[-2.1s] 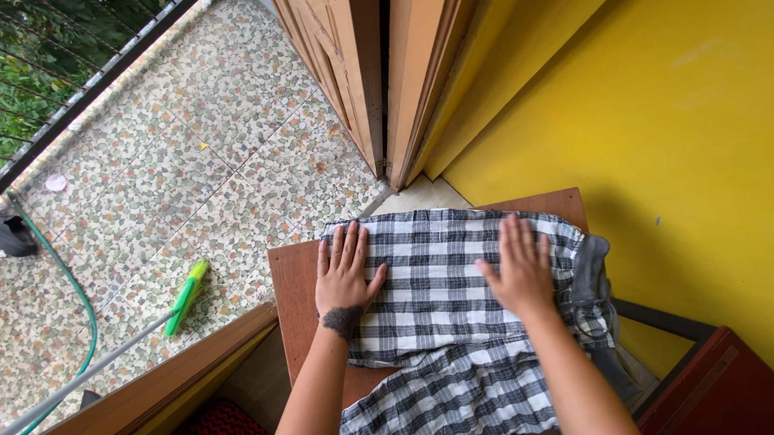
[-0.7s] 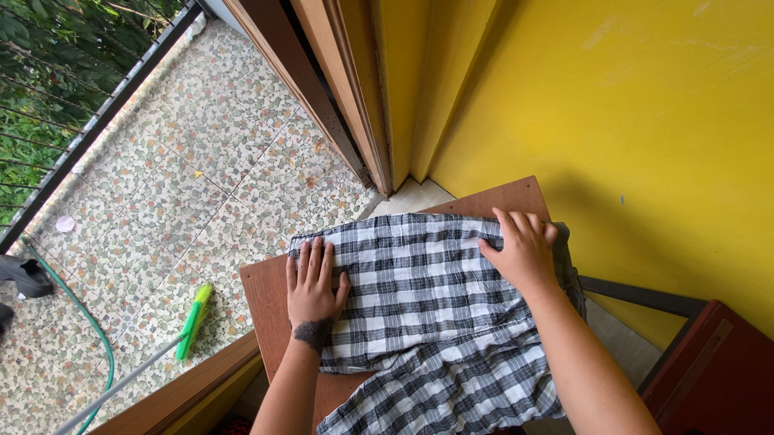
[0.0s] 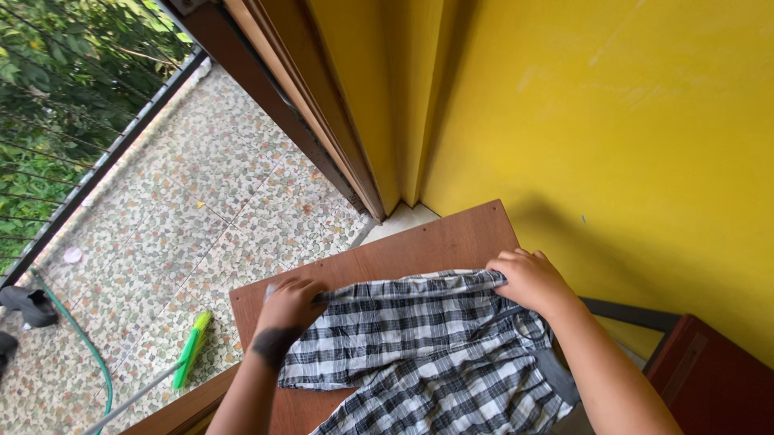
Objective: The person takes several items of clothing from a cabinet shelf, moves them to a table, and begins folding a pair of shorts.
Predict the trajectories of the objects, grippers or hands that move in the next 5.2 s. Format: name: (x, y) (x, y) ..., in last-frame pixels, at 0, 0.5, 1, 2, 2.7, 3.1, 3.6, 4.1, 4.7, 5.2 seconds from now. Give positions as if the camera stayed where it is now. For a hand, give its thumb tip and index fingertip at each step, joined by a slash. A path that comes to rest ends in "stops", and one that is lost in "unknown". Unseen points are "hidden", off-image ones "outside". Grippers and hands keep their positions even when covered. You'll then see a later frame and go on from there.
black and white plaid shorts: (423, 350) (421, 356) (408, 338) (407, 331) (398, 328) (404, 335) (402, 336) (402, 341) (402, 350) (399, 351)
left hand: (329, 300)/(327, 293) (364, 394)/(340, 344) (320, 324)/(319, 320) (350, 391)/(340, 362) (317, 324)/(328, 302) (292, 364)/(306, 340) (315, 423)/(321, 393) (326, 429)/(326, 396) (400, 427)/(387, 419) (475, 370)/(458, 328)
right hand: (499, 291)/(491, 270) (498, 295)/(475, 274) (479, 251)/(460, 236) (504, 282)/(484, 270) (502, 305)/(491, 274) (542, 292)/(533, 276) (530, 354)/(513, 336) (525, 382)/(512, 364) (489, 410)/(477, 386) (499, 359)/(510, 315)

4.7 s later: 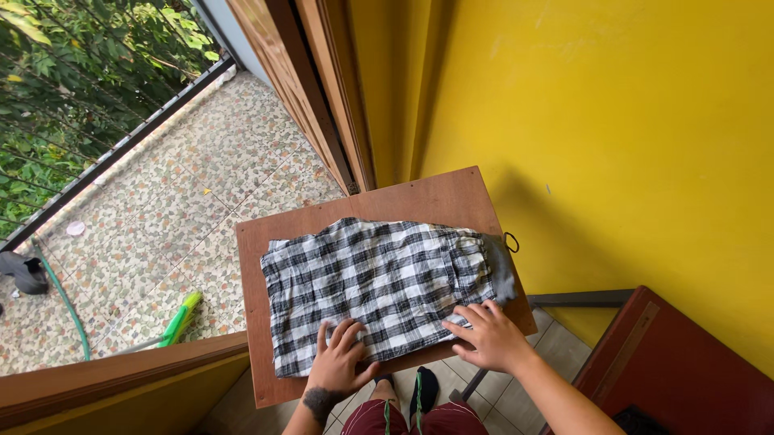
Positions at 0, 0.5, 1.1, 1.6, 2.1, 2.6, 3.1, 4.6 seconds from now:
left hand: (373, 359)/(362, 352) (446, 309)/(433, 269) (400, 304)/(377, 269) (315, 265)/(280, 245) (354, 263)/(338, 233) (383, 276)/(369, 246) (334, 277)/(309, 254) (410, 301)/(402, 271)
right hand: (456, 346)/(447, 325) (467, 299)/(479, 260) (396, 278)/(401, 243) (391, 272)/(394, 236) (389, 268)/(396, 230) (394, 262)/(395, 233) (393, 262)/(394, 233) (469, 285)/(495, 268)

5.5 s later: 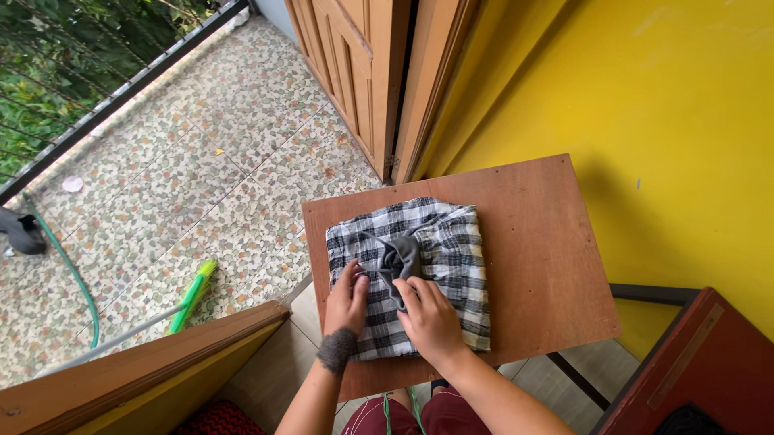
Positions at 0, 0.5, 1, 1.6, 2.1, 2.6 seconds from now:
black and white plaid shorts: (411, 275) (395, 277) (396, 278) (399, 278) (408, 281) (578, 303)
left hand: (364, 278)/(356, 259) (331, 272)/(294, 255) (383, 286)/(349, 249) (379, 284)/(343, 266) (391, 277)/(358, 261) (551, 300)/(525, 268)
right hand: (401, 315)/(397, 282) (356, 332)/(362, 308) (423, 292)/(439, 253) (418, 283)/(439, 268) (444, 284)/(453, 268) (606, 316)/(615, 306)

